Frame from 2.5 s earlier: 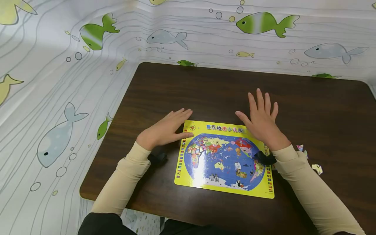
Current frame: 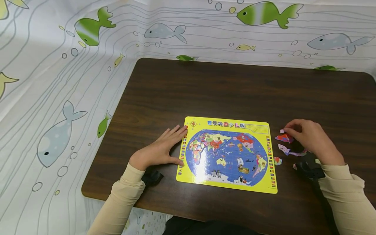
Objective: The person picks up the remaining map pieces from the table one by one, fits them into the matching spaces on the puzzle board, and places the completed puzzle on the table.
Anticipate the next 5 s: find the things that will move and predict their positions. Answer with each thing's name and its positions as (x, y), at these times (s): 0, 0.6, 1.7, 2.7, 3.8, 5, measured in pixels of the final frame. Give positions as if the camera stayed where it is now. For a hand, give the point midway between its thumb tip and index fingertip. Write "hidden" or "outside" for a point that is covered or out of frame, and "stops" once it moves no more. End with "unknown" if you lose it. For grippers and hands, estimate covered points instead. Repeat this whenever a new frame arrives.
tiny pale pink map piece: (282, 131) (282, 131) (281, 131) (282, 131) (274, 132) (250, 135)
right hand: (284, 131) (283, 130) (282, 131) (282, 131) (276, 131) (251, 135)

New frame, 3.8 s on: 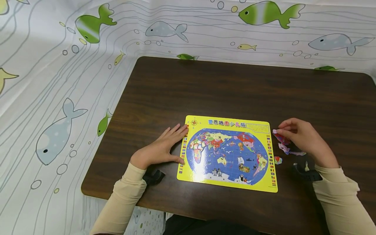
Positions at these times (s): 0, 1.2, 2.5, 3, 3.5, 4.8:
tiny pale pink map piece: (274, 131) (251, 134) (241, 138) (239, 137) (237, 137) (234, 138)
right hand: (276, 130) (252, 134) (243, 138) (240, 138) (238, 137) (235, 139)

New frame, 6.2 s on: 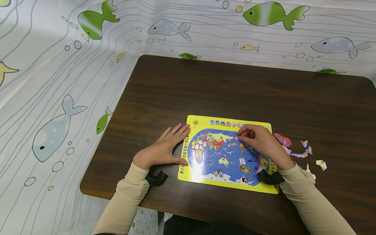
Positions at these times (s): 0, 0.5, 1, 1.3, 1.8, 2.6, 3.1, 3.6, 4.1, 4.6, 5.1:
right hand: (236, 138) (238, 137) (267, 127) (279, 130) (275, 135) (281, 132) (283, 135) stops

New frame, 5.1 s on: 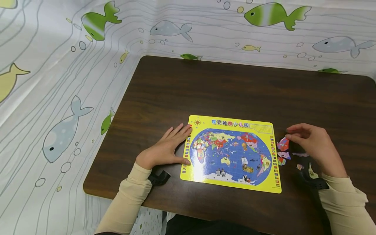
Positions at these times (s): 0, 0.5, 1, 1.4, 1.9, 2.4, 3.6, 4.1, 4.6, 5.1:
red and purple map piece: (283, 144) (283, 136) (278, 135) (272, 134) (264, 135) (257, 137) (250, 138) stops
right hand: (286, 135) (290, 132) (286, 134) (279, 135) (272, 136) (265, 137) (257, 137) (255, 141) (254, 141) (252, 142)

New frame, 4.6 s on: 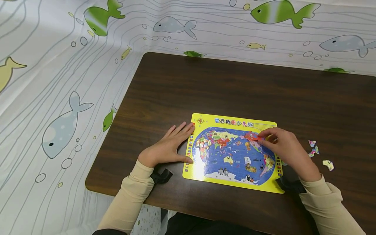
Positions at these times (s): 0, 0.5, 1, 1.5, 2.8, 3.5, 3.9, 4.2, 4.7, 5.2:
small pink and purple triangular map piece: (312, 144) (312, 144) (312, 144) (312, 144) (312, 144) (312, 144) (312, 143) (311, 145) (310, 146) (301, 142)
right hand: (257, 141) (255, 142) (251, 142) (252, 142) (309, 139) (317, 139) (315, 140) (313, 141) (313, 141) (304, 138)

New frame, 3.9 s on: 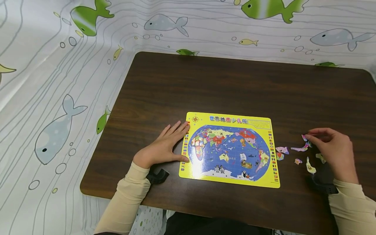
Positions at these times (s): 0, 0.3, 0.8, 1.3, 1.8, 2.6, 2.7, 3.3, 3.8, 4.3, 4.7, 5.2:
small pink and purple triangular map piece: (305, 138) (304, 139) (303, 140) (295, 137) (284, 138) (264, 142) (260, 143) (249, 144) (235, 150) (221, 153) (217, 155) (210, 158)
right hand: (308, 135) (307, 135) (307, 135) (297, 133) (287, 134) (265, 138) (262, 139) (250, 141) (237, 146) (223, 151) (218, 152) (211, 156)

